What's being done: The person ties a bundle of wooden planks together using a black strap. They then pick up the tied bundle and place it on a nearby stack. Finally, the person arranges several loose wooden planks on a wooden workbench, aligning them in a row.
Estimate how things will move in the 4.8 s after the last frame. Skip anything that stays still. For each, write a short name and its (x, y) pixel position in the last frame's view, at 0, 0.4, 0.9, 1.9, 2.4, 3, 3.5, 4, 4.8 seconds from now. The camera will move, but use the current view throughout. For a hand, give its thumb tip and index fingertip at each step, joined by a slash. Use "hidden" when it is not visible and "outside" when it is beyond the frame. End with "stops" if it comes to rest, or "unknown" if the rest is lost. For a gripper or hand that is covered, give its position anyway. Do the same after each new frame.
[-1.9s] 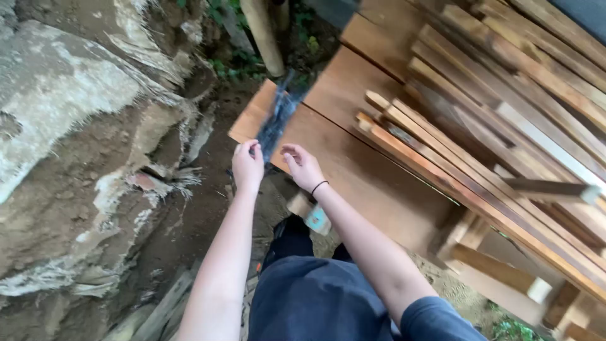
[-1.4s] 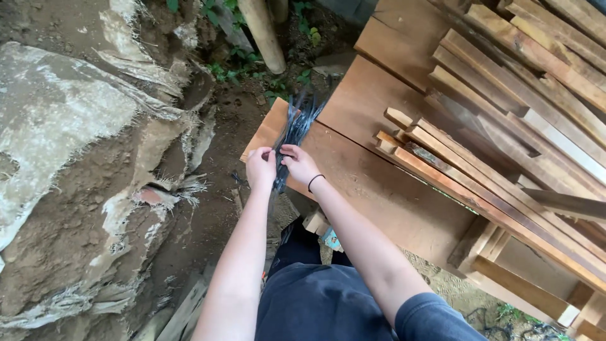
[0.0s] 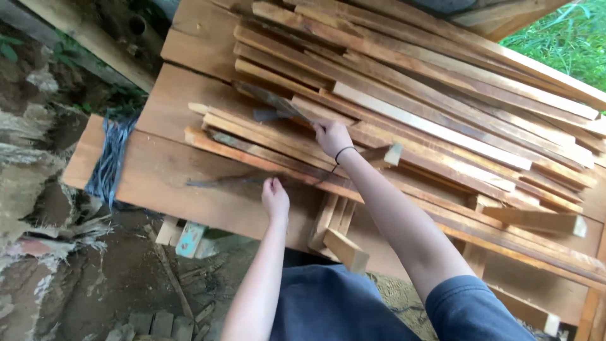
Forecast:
black strap: (305, 174) (338, 172) (346, 184) (320, 168) (311, 164) (317, 158) (311, 164) (311, 165) (313, 159)
left hand: (276, 179)/(273, 178) (281, 179)/(292, 168) (284, 179)/(298, 173) (311, 185)/(314, 193) (313, 144)/(299, 156) (331, 102)/(320, 108) (311, 133)/(311, 146) (321, 144)/(315, 142) (318, 146)/(316, 145)
right hand: (315, 126)/(315, 134) (314, 143)/(312, 145) (325, 156)/(317, 159) (333, 128)/(327, 136) (323, 134)/(316, 129) (318, 144)/(315, 150) (319, 140)/(316, 147) (321, 138)/(321, 140) (326, 148)/(322, 148)

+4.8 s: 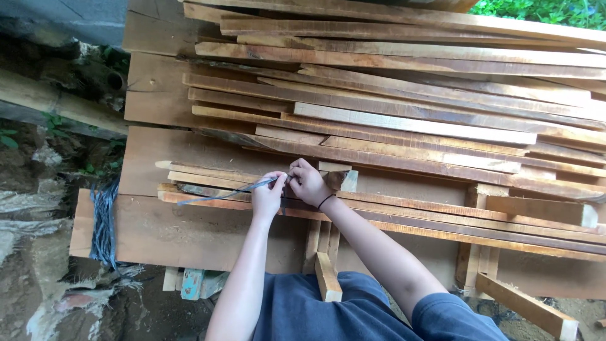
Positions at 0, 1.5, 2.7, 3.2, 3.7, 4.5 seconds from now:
left hand: (287, 177)/(285, 176) (290, 212)/(293, 214) (279, 197)/(285, 217) (288, 203)/(291, 222) (268, 195)/(272, 218) (262, 148)/(265, 165)
right hand: (293, 179)/(289, 181) (290, 154)/(292, 158) (287, 168)/(287, 171) (286, 170)/(291, 183) (286, 174)/(284, 179) (288, 173)/(288, 174)

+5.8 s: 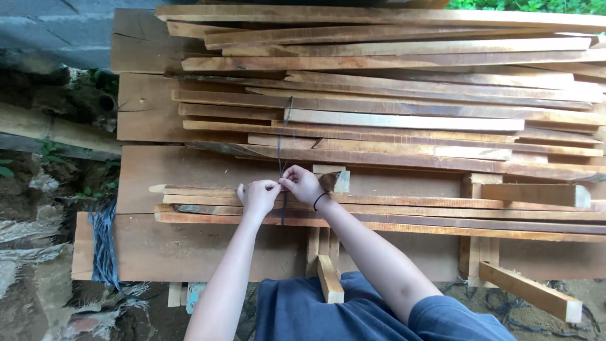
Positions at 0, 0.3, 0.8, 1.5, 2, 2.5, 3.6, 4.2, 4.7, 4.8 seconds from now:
left hand: (278, 186)/(277, 188) (278, 187)/(276, 187) (281, 186)/(280, 187) (278, 172)/(275, 186) (272, 166)/(272, 173) (282, 198)/(265, 181) (163, 270)/(161, 268) (105, 280)/(110, 272) (115, 273)/(118, 268) (116, 271)/(119, 266)
right hand: (283, 180)/(283, 177) (285, 187)/(277, 181) (288, 185)/(290, 187) (289, 185)/(290, 185) (297, 206)/(302, 206) (306, 219)/(311, 196) (176, 260)/(176, 247) (125, 257)/(142, 247) (158, 239)/(157, 234) (157, 239)/(154, 235)

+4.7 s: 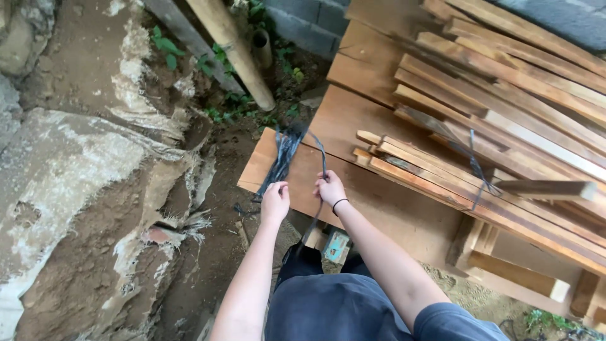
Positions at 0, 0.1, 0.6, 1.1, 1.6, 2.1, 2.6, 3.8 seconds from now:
black strap: (324, 178) (333, 175) (447, 221) (572, 313) outside (515, 298) (516, 300) (575, 258)
left hand: (286, 189)/(287, 186) (292, 188)/(293, 185) (403, 191)/(401, 188) (551, 263)/(552, 257) (604, 287)/(603, 284) (552, 241)/(532, 234) (556, 256)/(545, 259) (588, 259)/(578, 262)
right hand: (321, 180)/(319, 175) (329, 179)/(326, 174) (451, 204)/(441, 197) (583, 298)/(574, 282) (586, 321)/(575, 324) (505, 283)/(494, 279) (498, 296)/(492, 295) (573, 255)/(557, 262)

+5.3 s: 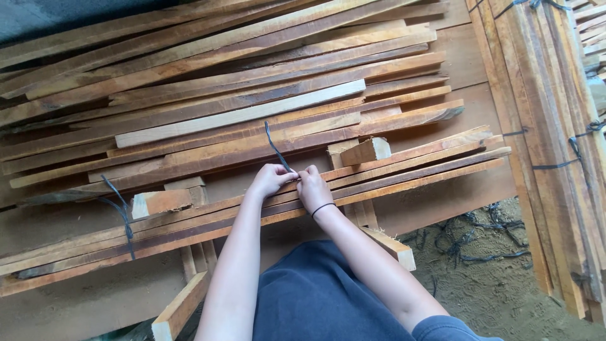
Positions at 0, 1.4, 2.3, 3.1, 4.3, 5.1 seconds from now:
black strap: (295, 176) (296, 185) (298, 176) (292, 174) (298, 184) (300, 188)
left hand: (296, 177)/(294, 177) (294, 165)/(298, 168) (291, 168)/(297, 169) (279, 158)/(287, 163) (292, 174)/(293, 172) (291, 175)/(292, 174)
right hand: (303, 184)/(298, 176) (293, 194)/(297, 200) (296, 175)/(295, 190) (290, 172)/(295, 172) (293, 171)/(298, 171) (287, 181)/(297, 188)

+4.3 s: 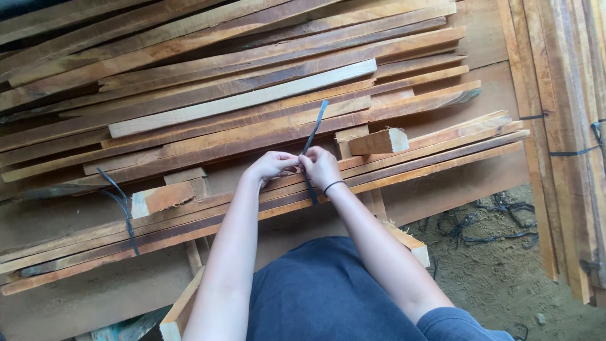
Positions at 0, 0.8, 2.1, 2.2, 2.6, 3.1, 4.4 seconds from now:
bundle of long wooden planks: (282, 196) (282, 196) (282, 196) (282, 196) (271, 208) (277, 224) (258, 208)
black strap: (130, 228) (130, 228) (130, 228) (130, 228) (116, 241) (133, 284) (119, 274)
black strap: (306, 173) (308, 177) (309, 177) (309, 177) (305, 191) (314, 207) hidden
left hand: (299, 162)/(299, 160) (298, 163)/(299, 163) (270, 150)/(268, 158) (254, 161)/(251, 174) (243, 180)/(242, 186) (259, 208)/(254, 205) (211, 215)/(231, 208)
right hand: (300, 159)/(305, 160) (294, 171)/(304, 177) (307, 144)/(319, 151) (299, 146)/(313, 154) (291, 165)/(309, 174) (305, 200)/(315, 191) (280, 218)/(270, 176)

